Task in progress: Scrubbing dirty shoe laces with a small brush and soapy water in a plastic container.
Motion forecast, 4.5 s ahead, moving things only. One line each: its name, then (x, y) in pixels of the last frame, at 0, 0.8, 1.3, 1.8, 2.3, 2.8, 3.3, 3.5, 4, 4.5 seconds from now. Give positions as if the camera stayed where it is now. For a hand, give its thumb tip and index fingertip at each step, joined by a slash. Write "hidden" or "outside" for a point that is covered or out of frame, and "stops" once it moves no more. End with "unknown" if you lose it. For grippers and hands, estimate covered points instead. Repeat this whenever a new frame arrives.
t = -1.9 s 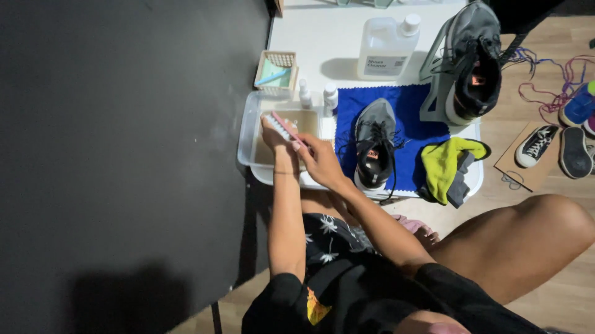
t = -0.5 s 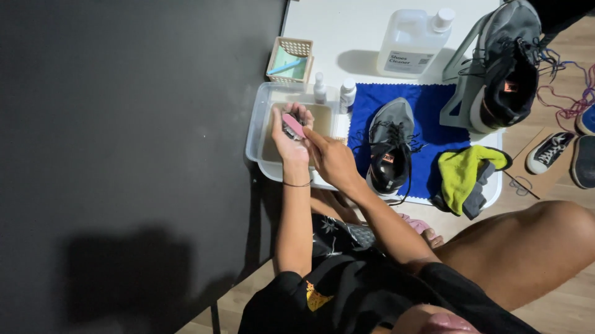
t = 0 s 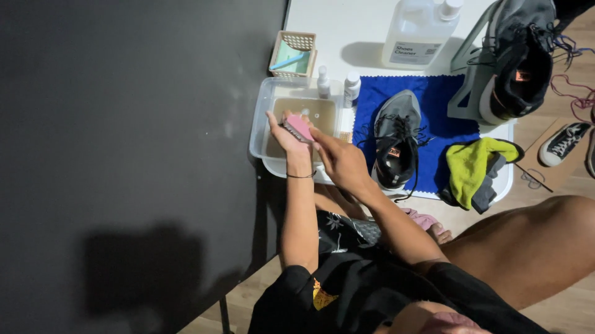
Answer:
small pink scrub brush: (299, 130) (302, 126) (304, 114) (296, 130) (300, 116) (293, 123) (303, 116) (306, 100) (295, 114) (297, 117)
bunched black shoelace: (289, 131) (286, 121) (293, 120) (283, 121) (286, 117) (284, 119) (296, 112) (308, 119) (289, 118) (288, 117)
left hand: (264, 110)/(287, 117) (266, 108)/(281, 114) (286, 102)/(294, 98) (272, 106)/(273, 98) (270, 103)/(279, 94) (274, 104)/(277, 103) (284, 95)/(299, 80) (293, 105)/(310, 89) (274, 98)/(289, 78) (281, 105)/(285, 87)
right hand: (317, 148)/(313, 135) (320, 152)/(311, 130) (322, 144)/(310, 123) (322, 157)/(306, 137) (318, 147)/(305, 124) (316, 153)/(302, 133) (323, 145)/(311, 128) (325, 128)/(313, 110) (317, 140)/(304, 124) (319, 147)/(305, 129)

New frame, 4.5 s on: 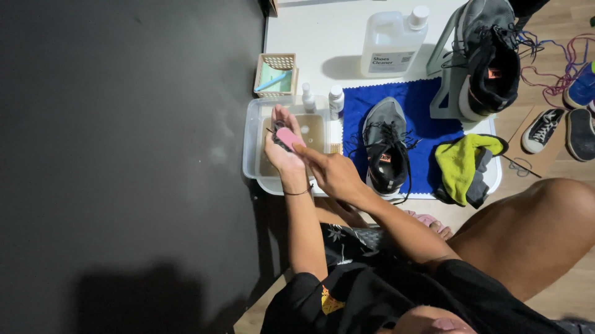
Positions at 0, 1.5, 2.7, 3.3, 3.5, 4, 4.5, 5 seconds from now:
small pink scrub brush: (289, 139) (284, 135) (279, 137) (286, 128) (284, 137) (285, 125) (289, 127) (286, 142)
bunched black shoelace: (279, 137) (284, 149) (268, 139) (282, 142) (270, 133) (277, 136) (272, 132) (263, 132)
left hand: (271, 127)/(273, 109) (278, 138)/(279, 124) (258, 129)/(263, 115) (276, 126)/(278, 111) (262, 121)/(264, 108) (257, 126)/(274, 109) (261, 121)/(258, 109) (244, 120)/(253, 107)
right hand: (314, 165)/(299, 150) (307, 161)/(298, 148) (302, 157)/(292, 149) (307, 154)/(293, 137) (310, 156)/(294, 145) (305, 149)/(292, 134) (318, 154)/(301, 134) (313, 161)/(295, 146)

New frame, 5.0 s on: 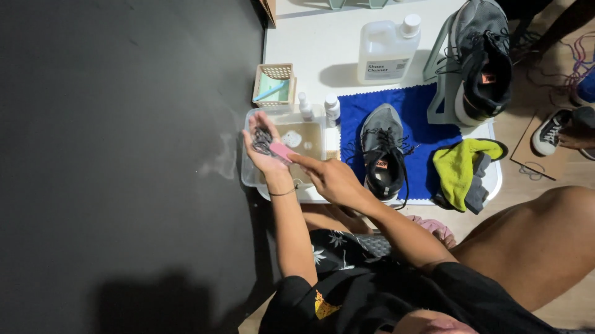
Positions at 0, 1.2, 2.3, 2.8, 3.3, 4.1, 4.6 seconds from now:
small pink scrub brush: (283, 152) (278, 163) (286, 155) (282, 138) (281, 149) (288, 159) (298, 172)
bunched black shoelace: (262, 141) (263, 146) (268, 140) (272, 149) (269, 150) (265, 155) (273, 166)
left hand: (243, 130)/(252, 117) (252, 138)/(259, 138) (254, 133)/(262, 127) (262, 138)/(265, 127) (258, 133)/(266, 116) (264, 139)/(268, 138) (269, 150)/(273, 151)
right hand: (310, 171)/(292, 156) (305, 179)/(289, 166) (316, 175)/(298, 158) (306, 160)/(289, 145) (305, 171)/(289, 154) (301, 225)/(303, 202) (259, 282)/(268, 271)

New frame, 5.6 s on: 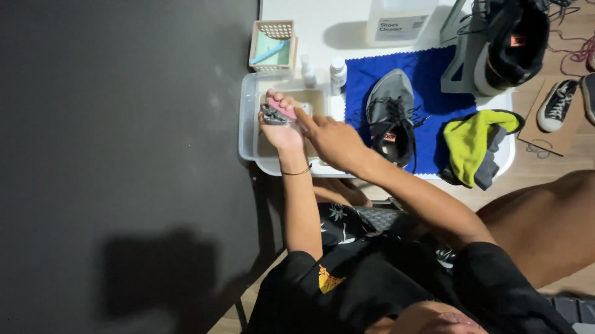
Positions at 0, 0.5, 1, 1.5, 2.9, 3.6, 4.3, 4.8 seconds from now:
small pink scrub brush: (285, 110) (283, 108) (290, 84) (293, 76) (290, 91) (291, 72) (291, 58) (290, 64)
bunched black shoelace: (271, 115) (272, 111) (277, 98) (269, 96) (277, 109) (290, 99) (281, 73) (279, 79)
left hand: (261, 110)/(269, 90) (253, 92)/(266, 76) (259, 85)/(268, 75) (263, 86)/(262, 75) (266, 90)/(272, 72) (280, 78)/(287, 61) (267, 48)/(276, 32) (268, 55)/(277, 40)
right hand: (310, 134)/(300, 111) (311, 131)/(296, 116) (311, 114)/(299, 93) (313, 107)/(298, 81) (315, 122)/(300, 95) (313, 104)/(299, 78) (314, 90)/(301, 69) (312, 97)/(299, 73)

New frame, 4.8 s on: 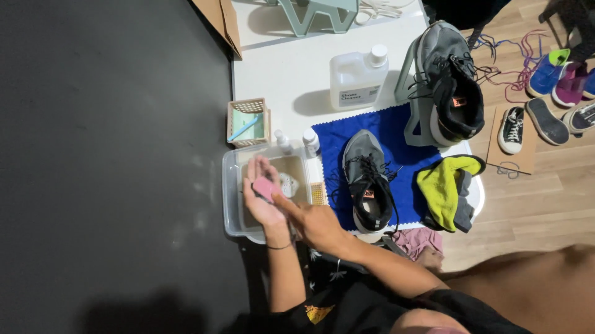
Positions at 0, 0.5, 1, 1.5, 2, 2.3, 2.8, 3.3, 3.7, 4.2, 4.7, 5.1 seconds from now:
small pink scrub brush: (267, 189) (256, 192) (255, 196) (268, 207) (272, 210) (267, 209) (263, 199) (270, 218) (271, 194) (268, 209) (272, 198) (273, 192)
bunched black shoelace: (258, 193) (252, 199) (255, 205) (259, 200) (260, 194) (260, 207) (268, 207) (253, 200) (272, 210) (261, 196) (266, 203) (274, 204)
left hand: (245, 177)/(251, 158) (236, 182)/(245, 163) (238, 186)/(249, 169) (244, 186)/(252, 169) (242, 184)/(247, 166) (247, 192)/(254, 172) (250, 197)/(256, 177) (239, 197)/(243, 176) (257, 196)/(260, 181) (243, 190)/(252, 179) (246, 183)/(257, 169) (256, 185)/(263, 166)
right hand: (292, 216)/(276, 196) (277, 221)/(268, 204) (279, 225)/(264, 202) (295, 232)/(278, 213) (303, 227)/(284, 213) (296, 231)/(277, 213) (289, 222)/(271, 204) (301, 233)/(283, 219) (298, 218)/(282, 203) (299, 229)/(281, 213) (299, 221)/(282, 205) (298, 219)/(283, 200)

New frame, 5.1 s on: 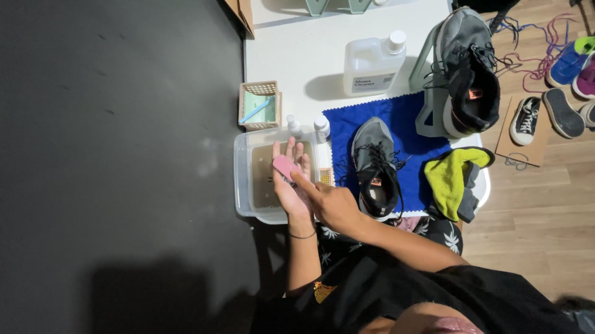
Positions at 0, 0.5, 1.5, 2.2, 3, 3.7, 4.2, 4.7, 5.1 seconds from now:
small pink scrub brush: (287, 168) (285, 178) (284, 181) (282, 175) (276, 183) (280, 186) (275, 182) (275, 182) (277, 187)
bunched black shoelace: (286, 180) (277, 165) (269, 174) (267, 179) (263, 171) (258, 183) (276, 191) (260, 183) (271, 176)
left hand: (270, 160)/(277, 141) (264, 159)/(275, 147) (243, 166)/(261, 141) (247, 176)/(261, 150) (253, 178)/(260, 159) (241, 168)/(247, 167) (264, 177)/(270, 169) (246, 177)/(264, 154) (253, 175)/(260, 156)
right hand: (310, 196)/(296, 177) (313, 201)/(296, 184) (311, 204)/(293, 187) (310, 197)/(293, 181) (302, 202)/(287, 189) (309, 205)/(291, 190) (307, 201)/(286, 183) (304, 203)/(286, 188) (303, 208)/(288, 192)

